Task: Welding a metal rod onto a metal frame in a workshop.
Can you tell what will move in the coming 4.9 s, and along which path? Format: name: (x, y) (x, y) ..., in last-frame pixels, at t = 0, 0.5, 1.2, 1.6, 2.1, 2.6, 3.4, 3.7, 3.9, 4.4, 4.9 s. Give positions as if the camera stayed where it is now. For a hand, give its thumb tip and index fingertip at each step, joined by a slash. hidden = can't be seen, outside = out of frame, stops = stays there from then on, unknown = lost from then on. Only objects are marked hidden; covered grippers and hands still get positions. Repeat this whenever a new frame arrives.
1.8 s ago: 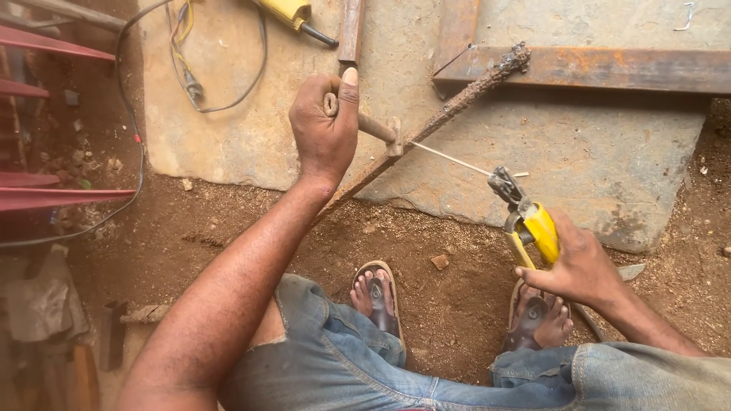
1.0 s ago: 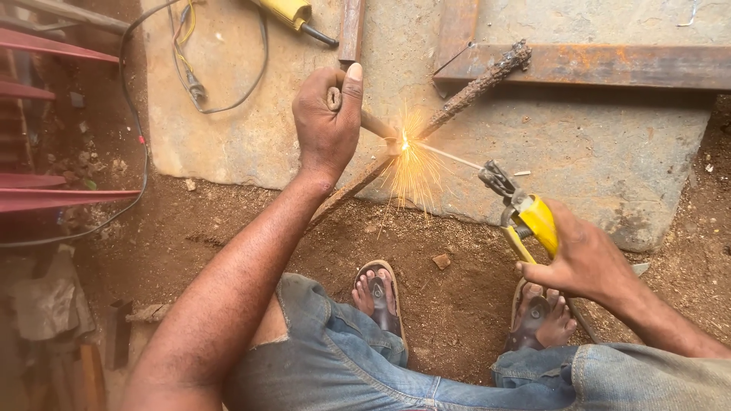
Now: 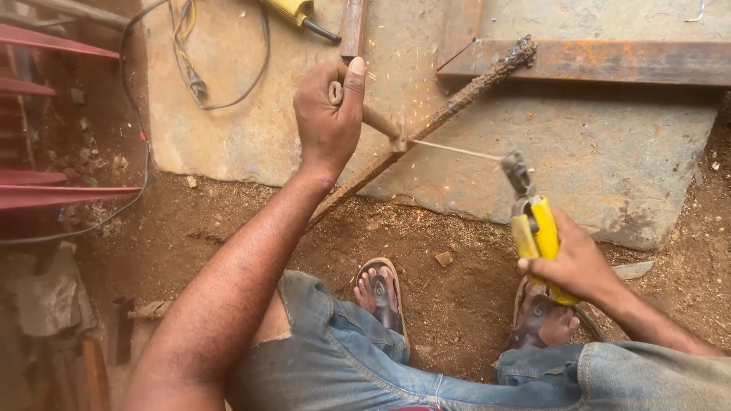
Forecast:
yellow electrode holder with welding rod: (532, 223) (521, 227) (529, 223) (523, 219) (538, 230) (526, 220) (526, 221) (527, 221) (525, 219) (519, 211) (520, 214)
left hand: (359, 63)/(354, 91) (359, 62)/(354, 87) (375, 63)/(366, 92) stops
right hand: (520, 261)/(537, 215) (517, 268)/(537, 213) (514, 267)/(537, 211) (512, 268)/(532, 207) (532, 251)/(524, 226) (510, 265)/(533, 208) (513, 268)/(531, 212) (513, 269)/(529, 216) (513, 267)/(530, 215) (505, 259)/(525, 205) (507, 263)/(528, 199)

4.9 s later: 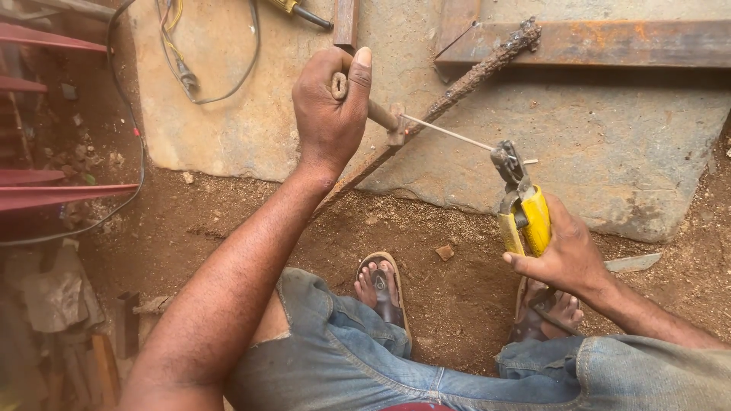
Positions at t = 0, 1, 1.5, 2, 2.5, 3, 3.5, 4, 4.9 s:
yellow electrode holder with welding rod: (522, 208) (523, 213) (516, 202) (506, 208) (495, 223) (492, 228) (489, 232) stops
left hand: (365, 56)/(356, 87) (366, 62)/(356, 89) (361, 54)/(349, 84) (362, 54)/(349, 83) (372, 61)/(354, 78) (376, 68)/(355, 78) (377, 73)/(364, 72) (379, 70)/(357, 74) (380, 70)/(356, 74)
right hand: (509, 258)/(531, 192) (516, 257)/(529, 197) (512, 250)/(527, 191) (505, 254)/(519, 188) (497, 263)/(513, 197) (497, 267)/(509, 201) (495, 270)/(502, 204) stops

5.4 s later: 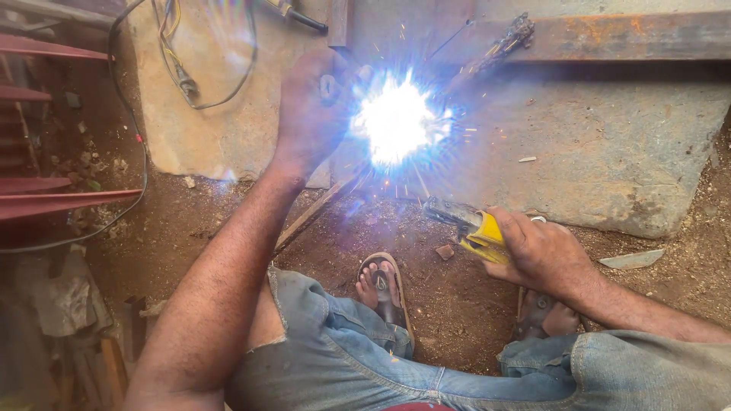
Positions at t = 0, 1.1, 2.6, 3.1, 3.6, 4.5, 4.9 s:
yellow electrode holder with welding rod: (481, 232) (609, 201) (552, 181) (554, 170) (555, 160) (548, 172) (548, 196)
short metal rod with flattened end and crosspiece: (356, 107) (375, 116) (398, 98) (398, 96) (395, 90) (402, 98) (399, 101)
left hand: (366, 75)/(346, 83) (380, 119)/(366, 84) (415, 75)/(393, 61) (413, 73)/(392, 55) (406, 70)/(390, 61) (408, 68)/(388, 72) (410, 72)/(386, 74)
right hand: (488, 268)/(495, 206) (598, 254)/(616, 171) (558, 221)/(569, 152) (559, 214)/(573, 151) (560, 207)/(572, 155) (542, 217)/(561, 154) (550, 226)/(547, 170)

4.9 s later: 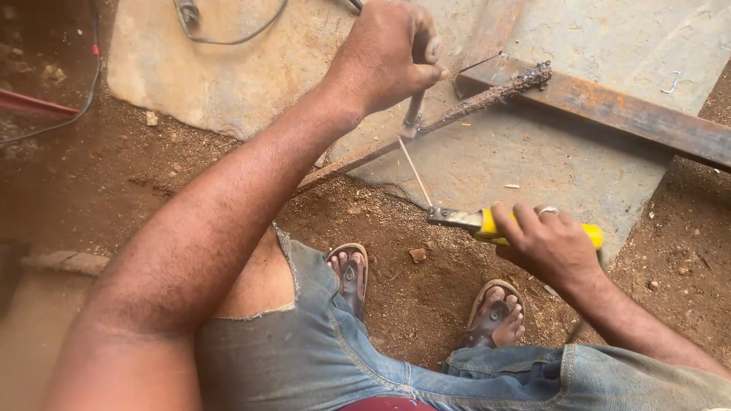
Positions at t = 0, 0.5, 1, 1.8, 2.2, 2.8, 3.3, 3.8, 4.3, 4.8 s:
yellow electrode holder with welding rod: (497, 225) (498, 219) (497, 215) (511, 216) (491, 218) (497, 211) (496, 204) (507, 196) (506, 221) (495, 224)
short metal rod with flattened end and crosspiece: (419, 92) (414, 91) (420, 91) (420, 94) (418, 95) (418, 96) (414, 78) (423, 73) (414, 98) (415, 105)
left hand: (438, 71)/(418, 62) (423, 66)/(416, 62) (436, 71)/(416, 64) (442, 70)/(422, 60) (437, 69)/(419, 63) (437, 66)/(418, 63) (429, 54)/(416, 50) (432, 52)/(415, 48) (422, 69)/(410, 71) (424, 78)/(412, 75)
right hand: (492, 252)/(502, 202) (494, 248)/(514, 196) (491, 250)/(512, 193) (490, 240)/(504, 210) (493, 249)/(504, 197) (496, 245)/(513, 188) (499, 235)/(518, 174) (504, 231)/(517, 174) (488, 244)/(502, 215) (497, 251)/(508, 200)

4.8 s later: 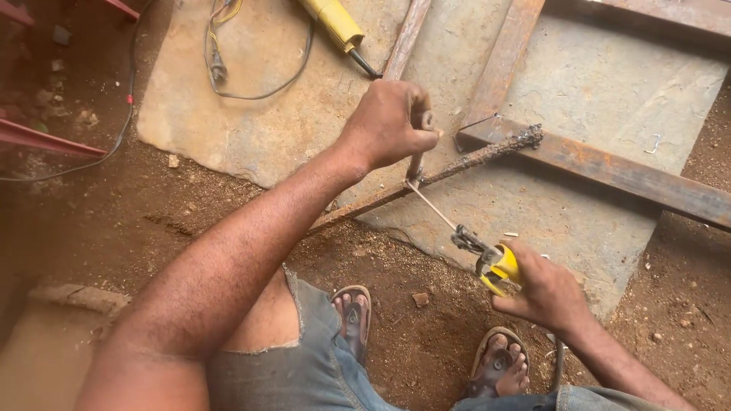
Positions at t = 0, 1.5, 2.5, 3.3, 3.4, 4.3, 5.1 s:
yellow electrode holder with welding rod: (495, 261) (494, 258) (496, 256) (499, 250) (498, 250) (522, 247) (505, 250)
short metal rod with flattened end and crosspiece: (419, 151) (423, 149) (422, 140) (419, 135) (418, 135) (422, 144) (416, 138)
left hand: (428, 127)/(417, 125) (435, 131)/(416, 128) (428, 120)/(422, 118) (428, 115)/(419, 122) (428, 114)/(417, 122) (422, 113)/(423, 118) (410, 124)/(412, 112)

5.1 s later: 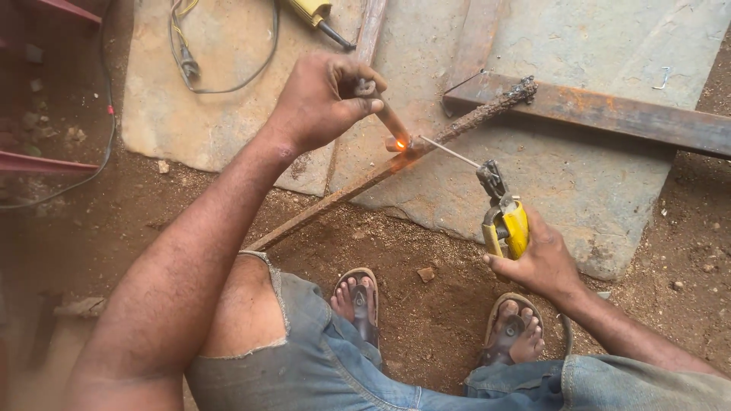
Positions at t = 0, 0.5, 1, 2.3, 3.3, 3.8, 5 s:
left hand: (378, 101)/(378, 87) (387, 101)/(385, 95) (393, 96)/(397, 93) (386, 103)/(386, 97) (394, 106)/(396, 102) (389, 103)/(388, 104) (393, 105)/(398, 100)

